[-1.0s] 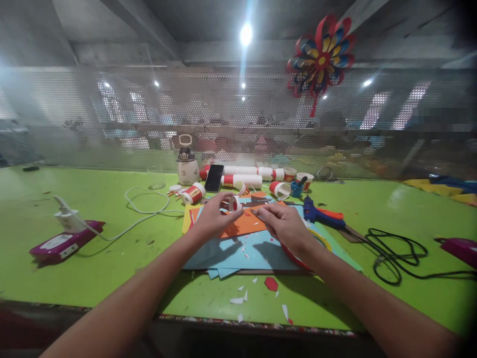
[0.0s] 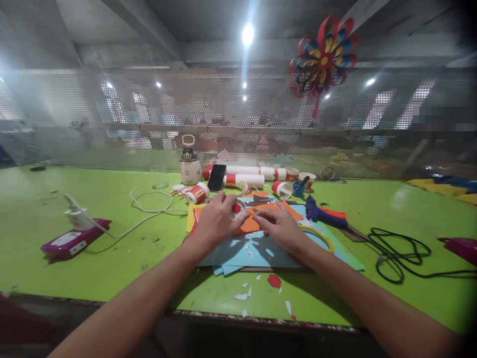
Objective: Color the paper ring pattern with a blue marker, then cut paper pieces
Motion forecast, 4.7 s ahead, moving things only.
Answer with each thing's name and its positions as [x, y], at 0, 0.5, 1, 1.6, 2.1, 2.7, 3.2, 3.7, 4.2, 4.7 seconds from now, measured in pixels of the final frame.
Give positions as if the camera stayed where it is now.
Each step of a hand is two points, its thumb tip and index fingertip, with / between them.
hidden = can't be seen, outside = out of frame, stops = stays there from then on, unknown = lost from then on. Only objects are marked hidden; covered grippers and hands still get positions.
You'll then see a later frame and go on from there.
small red and white paper cup piece: [238, 210] [241, 205] [241, 207] [240, 209] [240, 210] [241, 209] [241, 208] [237, 202] [235, 200] [231, 204]
left hand: [246, 215]/[238, 205] [247, 211]/[241, 197] [249, 212]/[240, 203] [247, 211]/[234, 206] [245, 213]/[236, 205] [247, 213]/[237, 202] [247, 214]/[238, 200] [245, 201]/[242, 197] [230, 193]/[240, 192] [223, 193]/[237, 194]
right hand: [254, 217]/[252, 224] [256, 213]/[252, 215] [254, 211]/[247, 213] [251, 214]/[243, 215] [250, 214]/[245, 212] [251, 215]/[246, 212] [251, 215]/[246, 211] [254, 212]/[249, 210] [257, 213]/[251, 212] [259, 210]/[254, 210]

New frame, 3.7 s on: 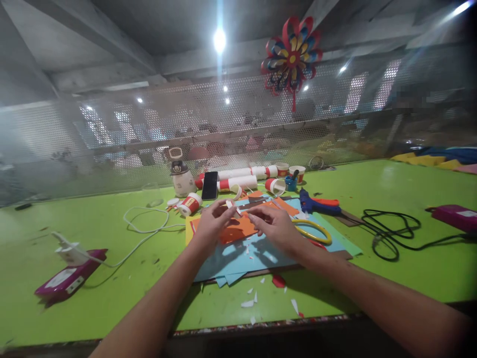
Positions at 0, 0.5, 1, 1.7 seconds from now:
small red and white paper cup piece: [230, 209] [228, 207] [225, 211] [236, 222]
left hand: [238, 207]/[236, 203] [222, 201]/[232, 198] [216, 202]/[230, 201] [234, 211]/[242, 212]
right hand: [249, 216]/[244, 215] [252, 217]/[247, 216] [253, 213]/[249, 214] [255, 213]/[256, 219]

